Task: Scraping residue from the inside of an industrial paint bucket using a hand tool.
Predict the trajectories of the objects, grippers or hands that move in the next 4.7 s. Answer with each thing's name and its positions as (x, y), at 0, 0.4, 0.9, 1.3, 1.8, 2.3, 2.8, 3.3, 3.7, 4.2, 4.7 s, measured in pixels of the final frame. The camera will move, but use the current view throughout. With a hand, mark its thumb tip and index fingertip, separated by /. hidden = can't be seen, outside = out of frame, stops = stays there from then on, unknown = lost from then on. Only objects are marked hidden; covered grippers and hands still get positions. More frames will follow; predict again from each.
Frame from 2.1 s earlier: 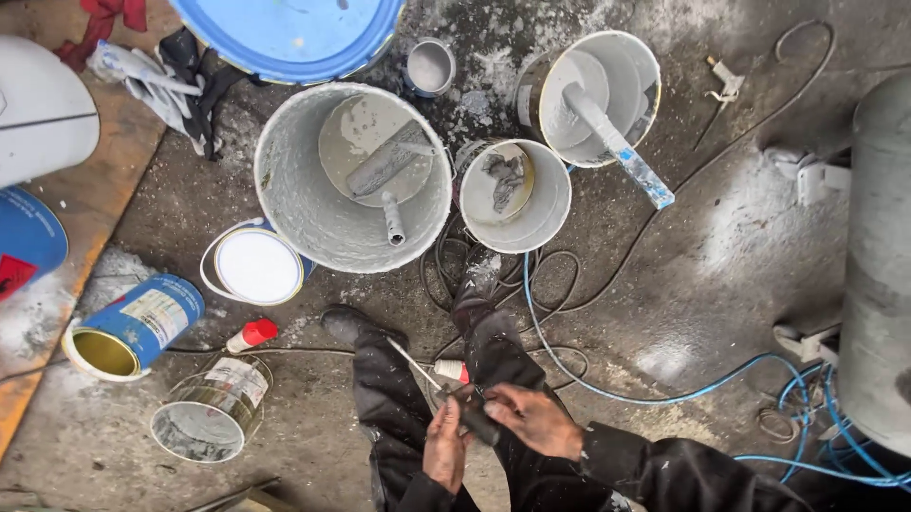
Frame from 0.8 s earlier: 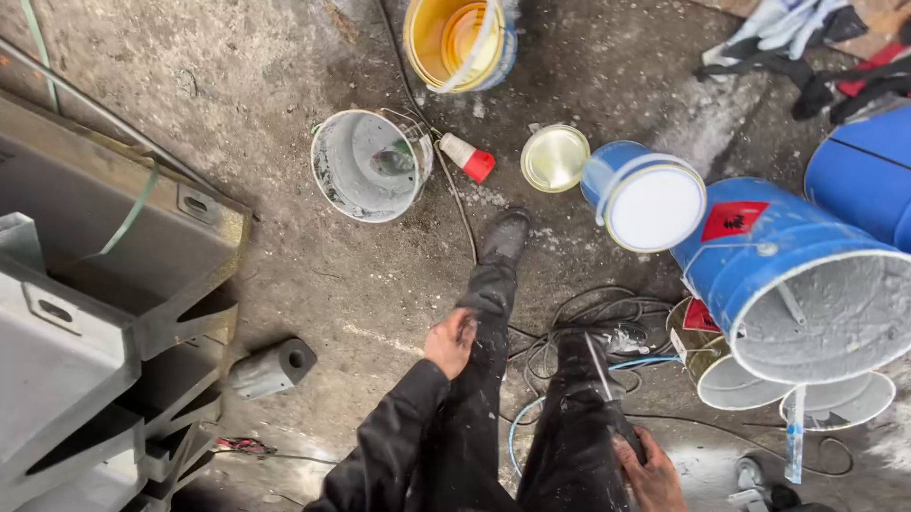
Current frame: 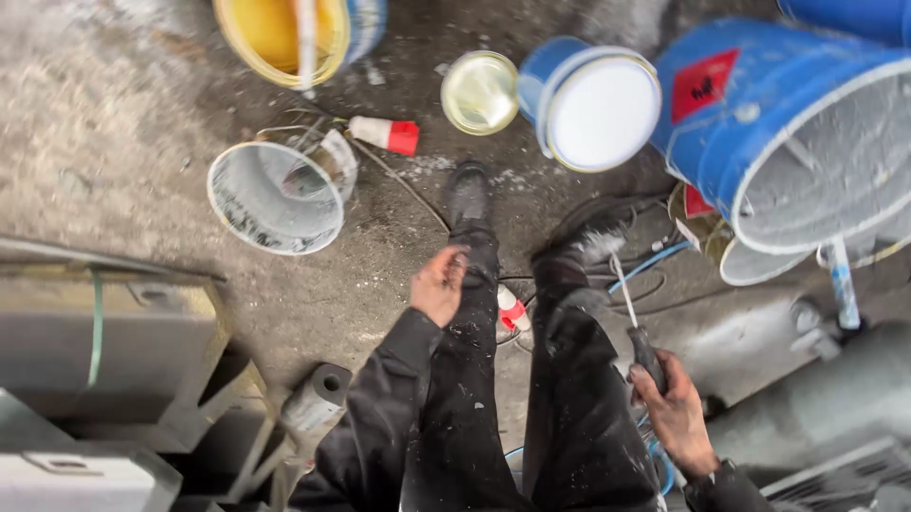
black-handled screwdriver: (636, 334) (641, 303) (637, 329) (542, 300) (372, 231) (372, 225) (348, 225) (343, 225) (385, 243) (497, 297) (540, 276)
gold metal bucket with grey residue: (282, 193) (282, 193) (282, 193) (282, 193) (282, 193) (282, 193) (282, 193) (292, 195) (289, 209) (414, 253) (502, 226)
green cut plastic bottle: (303, 181) (303, 181) (303, 181) (303, 181) (315, 166) (256, 243) (296, 267) (308, 252) stops
left hand: (462, 270)/(469, 253) (485, 269)/(491, 248) (435, 293)/(441, 286) (302, 219)/(290, 214) (291, 178)/(287, 182) (248, 292)/(256, 290) (296, 295)/(303, 290) (336, 229)/(320, 224) (326, 259)/(313, 251) (403, 302)/(397, 313) (446, 250)/(444, 239)
right hand: (638, 372)/(637, 359) (640, 337)/(637, 328) (642, 369)/(640, 367) (560, 334)/(565, 307) (396, 250)/(381, 221) (388, 243)/(375, 219) (369, 245)/(356, 222) (362, 244)/(349, 220) (411, 266)/(396, 240) (523, 322)/(512, 300) (542, 306)/(547, 285)

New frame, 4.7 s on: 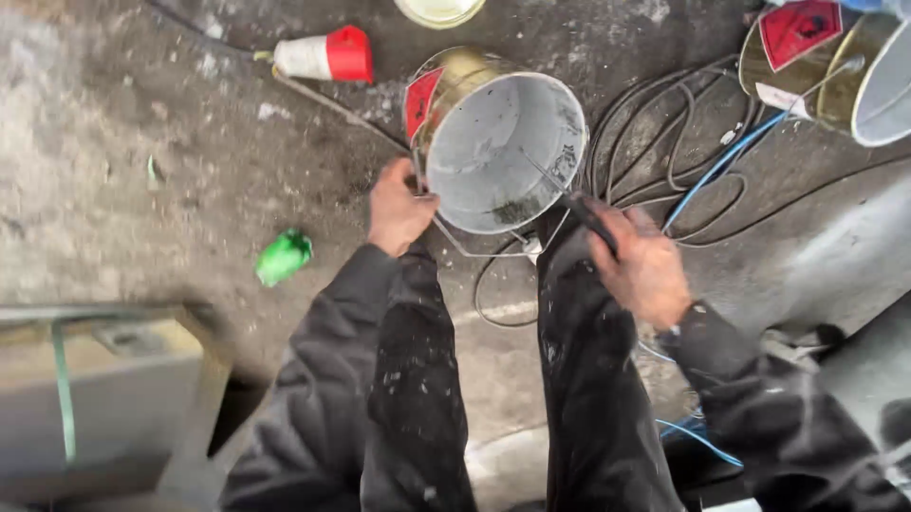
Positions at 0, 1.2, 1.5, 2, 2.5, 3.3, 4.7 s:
black-handled screwdriver: (572, 199) (438, 136) (462, 169) (441, 162) (494, 162) (614, 238) (671, 245)
gold metal bucket with grey residue: (497, 142) (472, 147) (474, 151) (476, 153) (475, 151) (477, 146) (457, 203)
left hand: (428, 204)/(422, 189) (389, 162)/(388, 143) (389, 162)/(390, 142) (392, 163)/(388, 139) (390, 168)/(383, 139) (399, 185)/(390, 155) (370, 160)/(381, 159)
right hand: (587, 245)/(586, 211) (469, 167)/(438, 131) (493, 189)/(463, 162) (472, 181)/(439, 159) (502, 183)/(501, 163) (619, 277)/(625, 247) (672, 277)/(677, 256)

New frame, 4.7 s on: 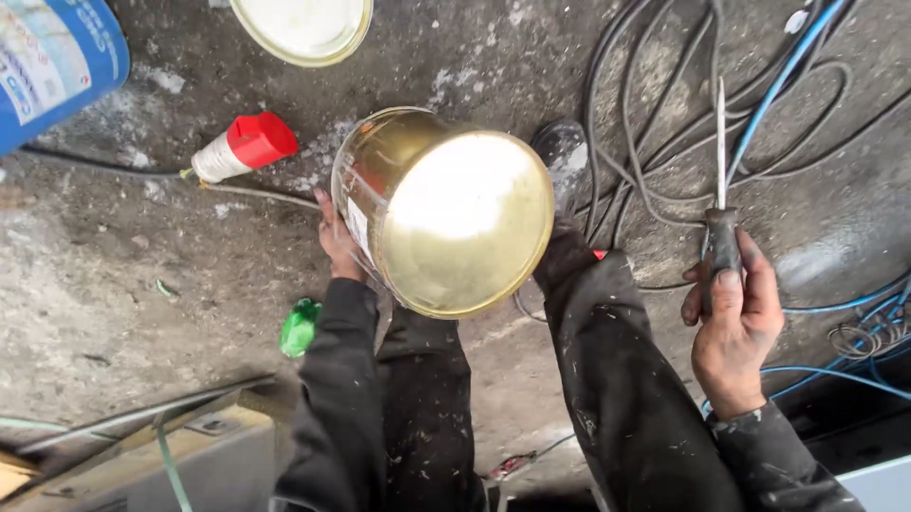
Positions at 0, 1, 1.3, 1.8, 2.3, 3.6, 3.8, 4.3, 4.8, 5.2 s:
black-handled screwdriver: (722, 216) (704, 212) (663, 219) (426, 163) (406, 148) (569, 250) (782, 252) (749, 228) (609, 269) (622, 249)
gold metal bucket with grey residue: (444, 210) (524, 174) (458, 163) (452, 162) (450, 157) (457, 160) (440, 155) (416, 359) (431, 305) (477, 276)
left hand: (325, 203)/(342, 193) (496, 286)/(479, 289) (415, 254)/(416, 248) (387, 236)/(363, 212) (391, 240)/(362, 208) (446, 253)/(448, 241) (469, 242)/(439, 263) (346, 241)/(369, 263) (346, 273)/(366, 279) (337, 273)/(359, 269)
right hand: (731, 269)/(736, 230) (721, 263)/(715, 233) (683, 274)/(679, 241) (456, 195)/(437, 157) (442, 178)/(410, 140) (613, 301)/(606, 249) (784, 326)/(795, 274) (763, 301)/(767, 238) (616, 305)/(632, 268) (631, 285)/(647, 254)

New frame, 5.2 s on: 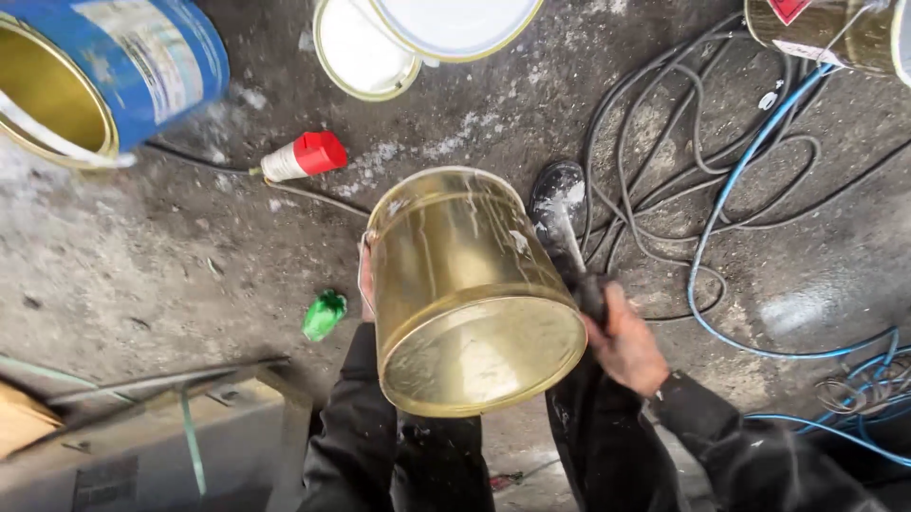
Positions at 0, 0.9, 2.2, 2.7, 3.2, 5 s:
black-handled screwdriver: (584, 277) (596, 294) hidden hidden outside hidden
gold metal bucket with grey residue: (473, 292) (388, 199) (379, 204) stops
left hand: (356, 276)/(374, 276) (361, 256)/(359, 254) (351, 429)/(358, 443) unknown
right hand: (587, 306)/(602, 283) (611, 333)/(621, 299) (610, 250)/(623, 195) unknown

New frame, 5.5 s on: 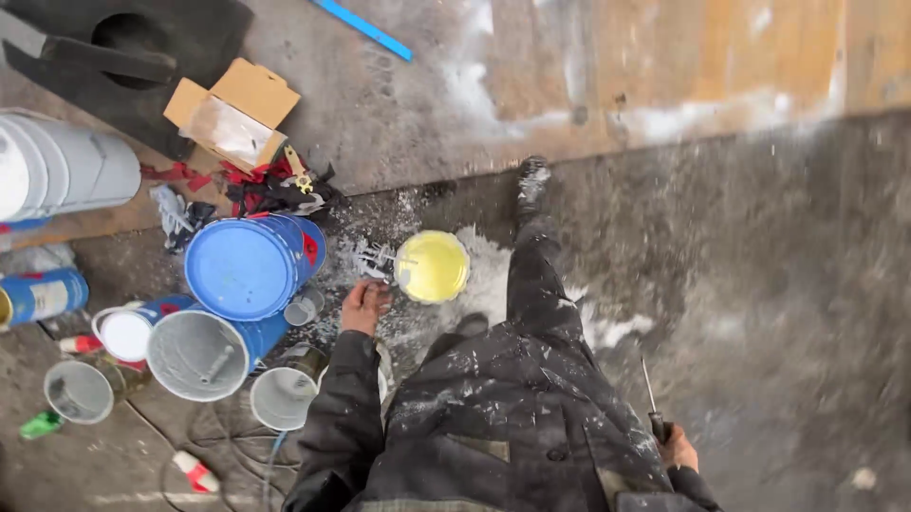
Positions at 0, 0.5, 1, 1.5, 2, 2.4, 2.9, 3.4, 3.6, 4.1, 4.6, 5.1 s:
black-handled screwdriver: (655, 414) outside outside outside outside outside outside outside outside outside outside outside
left hand: (373, 293)/(378, 286) (391, 241)/(397, 239) (248, 33)/(251, 29) outside outside outside outside outside outside outside outside outside
right hand: (653, 434)/(663, 430) outside outside outside outside outside outside outside outside outside outside outside

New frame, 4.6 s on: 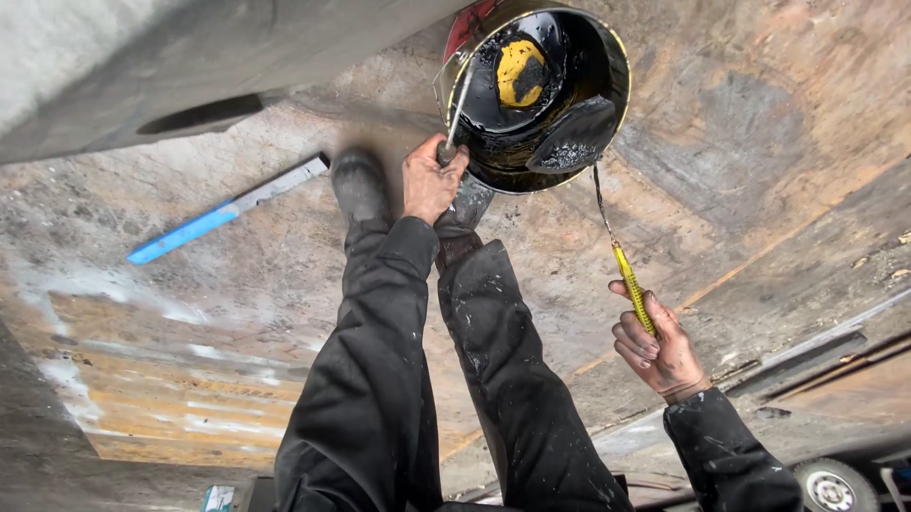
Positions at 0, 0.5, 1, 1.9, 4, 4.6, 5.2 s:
black-handled screwdriver: (453, 135) (324, 298) (47, 483) outside outside outside outside
metal bucket of black paint: (535, 94) (365, 243) (27, 437) outside outside outside outside
yellow-handled paint roller: (612, 239) (494, 333) (50, 496) outside hidden hidden hidden
left hand: (464, 148)/(457, 153) (346, 309)/(345, 301) (69, 492)/(69, 482) outside outside outside outside
right hand: (650, 296)/(612, 285) (530, 412)/(506, 383) outside outside outside outside outside

